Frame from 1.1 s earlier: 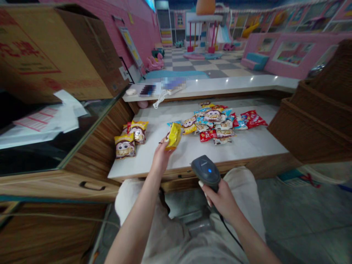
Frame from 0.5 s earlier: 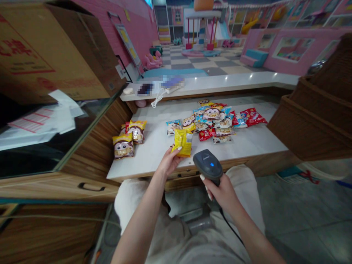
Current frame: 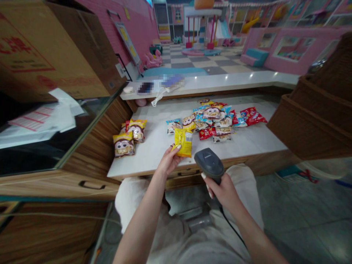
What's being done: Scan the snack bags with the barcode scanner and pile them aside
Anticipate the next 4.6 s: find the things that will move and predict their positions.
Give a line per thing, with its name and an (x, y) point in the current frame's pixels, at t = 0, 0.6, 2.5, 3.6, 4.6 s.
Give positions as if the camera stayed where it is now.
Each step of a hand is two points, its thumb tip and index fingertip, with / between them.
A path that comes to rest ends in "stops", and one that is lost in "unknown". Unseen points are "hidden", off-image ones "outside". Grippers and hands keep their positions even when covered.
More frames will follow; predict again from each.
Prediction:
yellow cartoon snack bag: (183, 142) (125, 124) (119, 133) stops
light blue snack bag: (174, 126) (174, 126) (183, 143) hidden (132, 125)
left hand: (182, 146)/(183, 144) (134, 128)/(125, 121) (177, 140)/(177, 141) (147, 129)/(139, 118) unknown

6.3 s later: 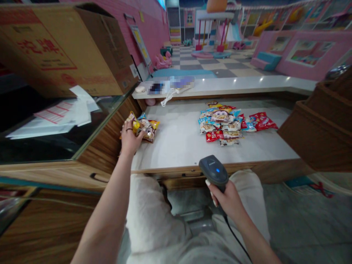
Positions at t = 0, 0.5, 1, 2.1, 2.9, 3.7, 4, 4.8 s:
gray handheld barcode scanner: (214, 171) (219, 170) (227, 170) (212, 169) (218, 171) (226, 169) (223, 170) (215, 170)
yellow cartoon snack bag: (221, 116) (221, 116) (221, 114) (194, 142) (165, 116) (170, 120) stops
light blue snack bag: hidden hidden hidden (211, 113) (211, 113) (212, 113) (204, 118) (192, 138)
left hand: (143, 130)/(132, 119) (193, 130)/(190, 115) (217, 121)/(222, 112) (187, 144)/(188, 140) (168, 125)/(167, 117) (215, 126)/(218, 117) (201, 122)/(201, 117) (185, 137)/(183, 139)
right hand: (205, 183)/(212, 193) (210, 182)/(217, 190) (221, 181)/(226, 188) (204, 181)/(211, 191) (210, 183)/(216, 190) (218, 180)/(224, 187) (216, 182)/(222, 188) (207, 181)/(213, 188)

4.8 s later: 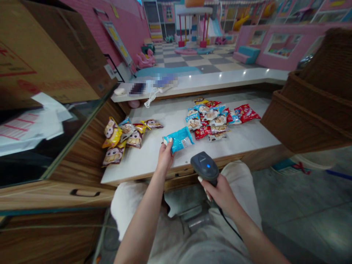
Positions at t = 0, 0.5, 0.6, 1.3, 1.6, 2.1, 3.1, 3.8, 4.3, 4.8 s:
gray handheld barcode scanner: (205, 167) (205, 168) (206, 168) (211, 166) (213, 165) (216, 165) (202, 166) (207, 167) (211, 167) (217, 166)
light blue snack bag: (179, 139) (178, 139) (177, 138) (150, 128) (154, 127) stops
light blue snack bag: (194, 122) (194, 122) (194, 122) (194, 122) (194, 122) (191, 117) (184, 143) (149, 118) (143, 125) (143, 125)
left hand: (173, 137)/(171, 139) (173, 137)/(172, 139) (173, 137)/(171, 139) (162, 132)/(157, 123) (196, 130)/(191, 120) (194, 123)/(191, 120) (176, 137)/(179, 137) (154, 126)/(151, 117) (175, 131)/(169, 120) (201, 136)/(204, 125)
right hand: (198, 179)/(205, 185) (200, 180)/(206, 187) (200, 180)/(207, 186) (203, 179)/(210, 184) (206, 178)/(212, 183) (209, 177)/(215, 182) (196, 178)/(203, 187) (200, 179)/(206, 185) (205, 180)/(211, 184) (211, 178)/(216, 184)

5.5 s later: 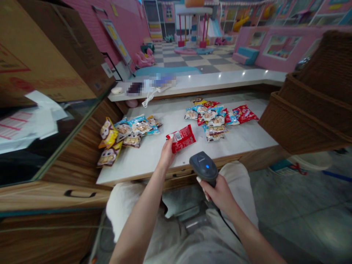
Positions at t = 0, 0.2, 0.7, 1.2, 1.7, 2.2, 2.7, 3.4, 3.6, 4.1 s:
gray handheld barcode scanner: (203, 167) (202, 166) (202, 165) (203, 165) (202, 165) (202, 165) (204, 166) (207, 166) (210, 165) (222, 165)
red snack bag: (181, 138) (182, 139) (183, 141) (183, 141) (183, 141) (183, 143) (180, 140) (123, 122) (127, 124) (127, 124)
left hand: (174, 136)/(177, 137) (175, 136)/(178, 137) (176, 137)/(180, 137) (183, 141)/(181, 137) (175, 137)/(179, 139) (177, 138)/(180, 140) (171, 135)/(175, 138) (148, 120)/(142, 114) (175, 124)/(174, 113) (208, 122)/(215, 111)
right hand: (198, 180)/(205, 187) (196, 179)/(203, 187) (196, 179)/(203, 187) (197, 179)/(203, 186) (195, 178)/(202, 185) (195, 178)/(202, 187) (196, 179)/(203, 186) (199, 179)/(206, 185) (203, 178)/(209, 183) (215, 175)/(221, 184)

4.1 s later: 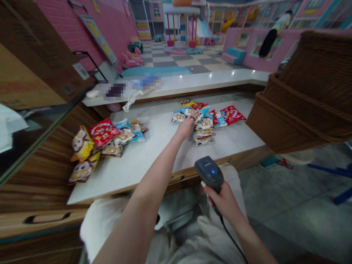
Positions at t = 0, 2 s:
gray handheld barcode scanner: (210, 172) (192, 176)
right hand: (202, 185)/(209, 194) (183, 191)/(192, 199)

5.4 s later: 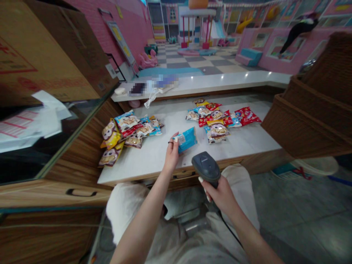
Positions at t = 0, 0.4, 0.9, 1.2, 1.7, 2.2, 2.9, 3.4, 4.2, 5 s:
gray handheld barcode scanner: (206, 168) (210, 167) (215, 167) (221, 167) (215, 168) (207, 166) (208, 166) (208, 166) (216, 166) (225, 167)
light blue snack bag: hidden (159, 115) (166, 119) stops
yellow cartoon snack bag: (218, 128) (218, 128) (218, 128) (221, 126) (194, 132) (191, 140) (190, 141) (190, 141) (151, 117) (159, 119)
right hand: (198, 180)/(206, 188) (201, 179)/(208, 184) (209, 179)/(214, 183) (214, 178)/(219, 185) (207, 180)/(213, 185) (200, 178)/(207, 187) (199, 178)/(207, 187) (200, 178)/(208, 187) (208, 177)/(214, 185) (218, 178)/(222, 184)

